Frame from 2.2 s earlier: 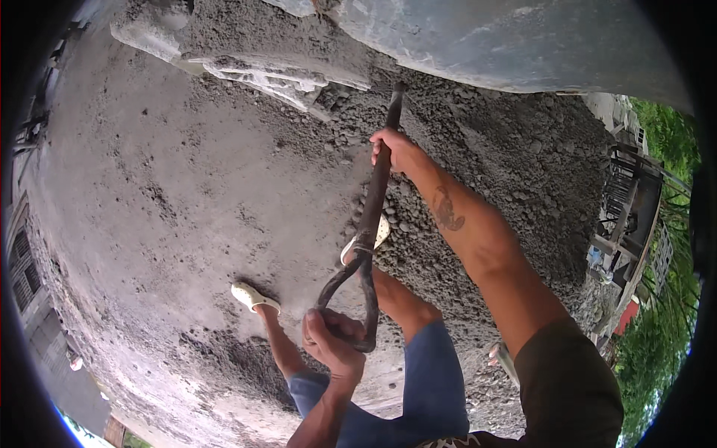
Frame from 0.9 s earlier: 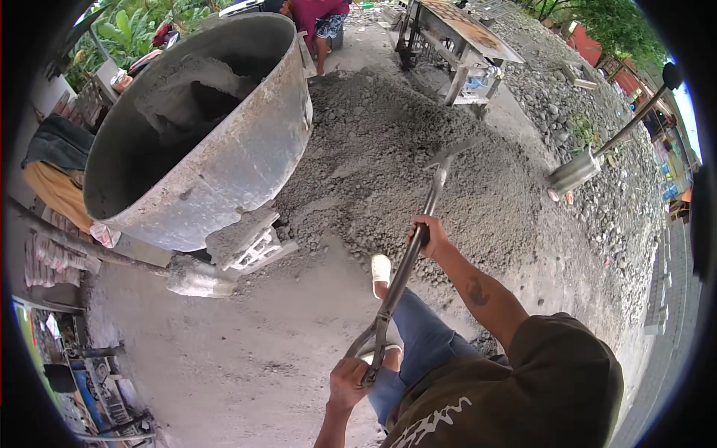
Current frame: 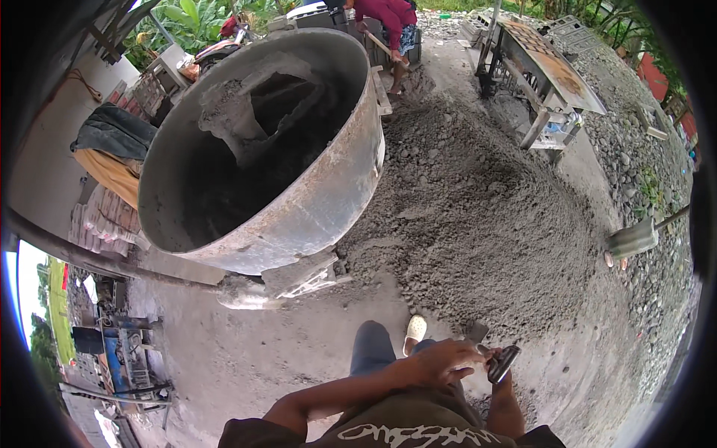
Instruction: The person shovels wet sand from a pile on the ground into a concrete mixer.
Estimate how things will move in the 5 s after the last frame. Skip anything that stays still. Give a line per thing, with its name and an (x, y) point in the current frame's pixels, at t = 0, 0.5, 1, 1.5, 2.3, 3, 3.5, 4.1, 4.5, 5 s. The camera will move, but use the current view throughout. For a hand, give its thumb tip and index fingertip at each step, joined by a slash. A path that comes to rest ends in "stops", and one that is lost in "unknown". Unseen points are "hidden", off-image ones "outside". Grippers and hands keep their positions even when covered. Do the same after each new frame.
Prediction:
metal shovel with D-handle: (488, 354) (444, 316) (420, 317) (394, 231) (424, 279) (414, 316) (388, 246) (422, 283) (425, 290) (392, 228)
left hand: (467, 372)/(481, 360) (447, 300)/(438, 316) (426, 313)/(421, 314) (382, 219)/(380, 218) (429, 274)/(425, 274) (417, 310)/(411, 311) (383, 238)/(380, 237) (430, 277)/(427, 278) (437, 282)/(431, 286) (384, 220)/(381, 217)
right hand: (499, 350)/(495, 350) (464, 368)/(441, 358) (453, 432)/(441, 439) (434, 279)/(428, 285) (423, 382)/(416, 386) (453, 412)/(445, 421) (424, 300)/(421, 306) (441, 376)/(433, 381) (454, 396)/(445, 400) (421, 279)/(417, 285)

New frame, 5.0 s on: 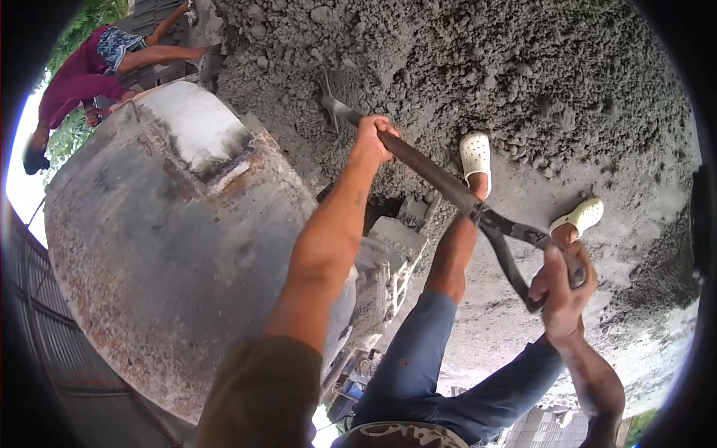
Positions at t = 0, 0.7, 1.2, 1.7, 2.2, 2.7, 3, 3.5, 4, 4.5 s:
metal shovel with D-handle: (403, 151) (487, 189) (565, 255) (489, 224) (515, 214) (592, 221) (585, 274) (440, 183) (484, 184) (564, 223)
left hand: (386, 117)/(375, 124) (469, 159)/(470, 165) (598, 260)/(588, 264) (483, 183)/(471, 192) (490, 178)/(486, 185) (634, 248)/(626, 247) (625, 284)/(612, 287) (457, 156)/(444, 163) (460, 151)/(459, 155) (598, 244)/(588, 248)
right hand: (553, 248)/(549, 267) (619, 265)/(611, 273) (628, 377)/(617, 388) (590, 357)/(579, 371) (609, 279)/(605, 291) (614, 331)/(609, 342) (635, 377)/(623, 387) (575, 304)/(566, 315) (590, 237)/(585, 248) (608, 333)/(600, 345)

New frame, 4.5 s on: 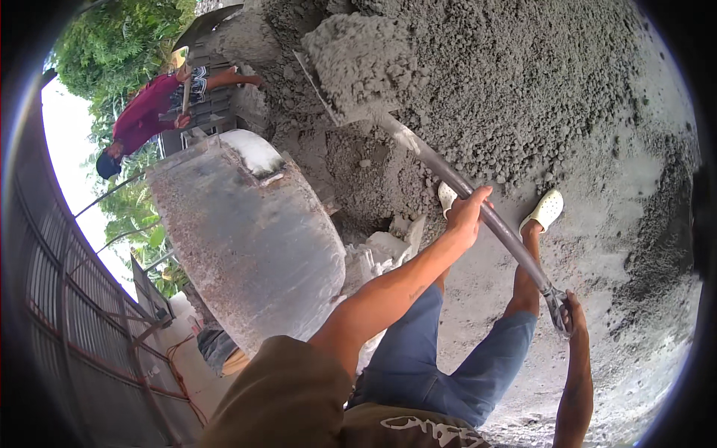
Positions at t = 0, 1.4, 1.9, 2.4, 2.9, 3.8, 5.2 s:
metal shovel with D-handle: (465, 190) (393, 176) (454, 210) (467, 234) (370, 177) (405, 202) (380, 195)
left hand: (482, 191)/(477, 197) (384, 159)/(387, 163) (462, 201)/(458, 205) (477, 219)/(476, 228) (365, 233)/(381, 234) (400, 180)/(398, 186) (374, 200)/(394, 211)
right hand: (570, 290)/(567, 305) (472, 190)/(475, 202) (578, 277)/(574, 292) (598, 354)/(586, 368) (441, 200)/(444, 209) (476, 260)/(481, 270) (453, 242)/(457, 253)

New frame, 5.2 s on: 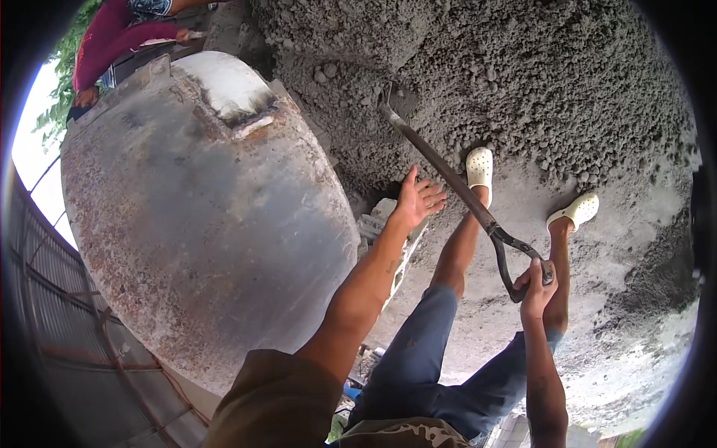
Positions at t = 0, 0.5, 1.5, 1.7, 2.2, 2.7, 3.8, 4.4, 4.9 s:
metal shovel with D-handle: (437, 162) (460, 165) (560, 273) (525, 242) (460, 115) (455, 163) (570, 268) (483, 198) (524, 235)
left hand: (416, 162)/(433, 179) (437, 137)/(437, 141) (552, 227)/(549, 243) (516, 201)/(515, 213) (434, 232)/(456, 240) (425, 138)/(441, 149) (587, 259)/(582, 264) (467, 163)/(461, 171) (531, 214)/(526, 220)
right hand: (536, 259)/(535, 271) (561, 241)/(557, 257) (618, 405)/(605, 411) (610, 388)/(599, 395) (569, 168)/(567, 176) (565, 255)/(557, 272) (630, 421)/(616, 429) (582, 272)/(579, 282) (580, 325)/(573, 338)

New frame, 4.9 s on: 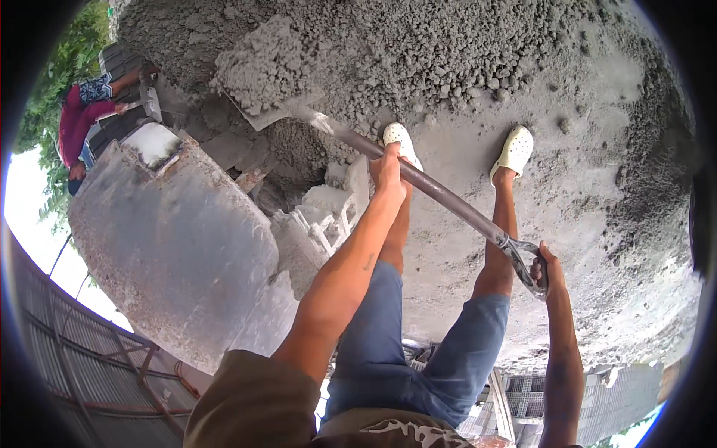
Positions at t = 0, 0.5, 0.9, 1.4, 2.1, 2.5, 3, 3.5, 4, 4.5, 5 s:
metal shovel with D-handle: (398, 166) (498, 204) (407, 147) (413, 176) (495, 214) (364, 149) (413, 170) (453, 176) (294, 101) (244, 100) (263, 102)
left hand: (395, 143)/(393, 151) (501, 180)/(497, 184) (400, 128)/(398, 133) (418, 157)/(414, 163) (500, 191)/(499, 201) (363, 133)/(361, 137) (403, 151)/(403, 154) (468, 167)/(469, 175) (316, 94)/(317, 100) (284, 102)/(284, 107) (288, 110)/(287, 111)
right hand: (543, 241)/(541, 260) (614, 339)/(606, 345) (520, 182)/(520, 193) (555, 231)/(550, 246) (607, 342)/(597, 351) (462, 187)/(462, 199) (557, 214)/(549, 229) (618, 277)/(606, 296) outside (153, 53)/(175, 29) (206, 34)/(229, 21)

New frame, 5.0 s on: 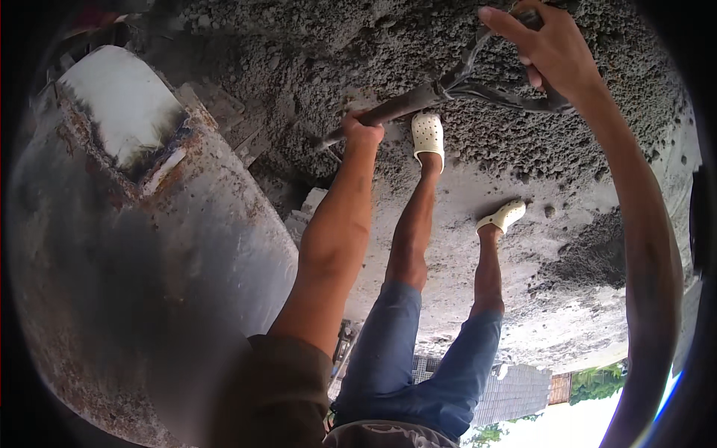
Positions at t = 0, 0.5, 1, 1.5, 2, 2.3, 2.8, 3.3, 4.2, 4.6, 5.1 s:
metal shovel with D-handle: (387, 111) (471, 132) (514, 263) (456, 231) (408, 155) (440, 202) (490, 260) (439, 234) (398, 174) (438, 190) (491, 230)
left hand: (360, 103)/(359, 104) (427, 107)/(428, 115) (544, 291)/(537, 292) (459, 208)/(453, 213) (396, 129)/(394, 133) (434, 178)/(434, 180) (522, 290)/(515, 286) (440, 208)/(437, 213) (364, 126)/(377, 135) (417, 153)/(417, 159) (519, 273)/(512, 271)
right hand: (489, 12)/(517, 34) (653, 135)/(645, 138) (576, 360)/(565, 368) (517, 339)/(511, 344) (491, 210)/(487, 219) (527, 259)/(520, 266) (535, 331)/(526, 339) (496, 330)/(490, 335) (487, 258)/(482, 262) (533, 264)/(525, 268) (511, 335)/(502, 350)

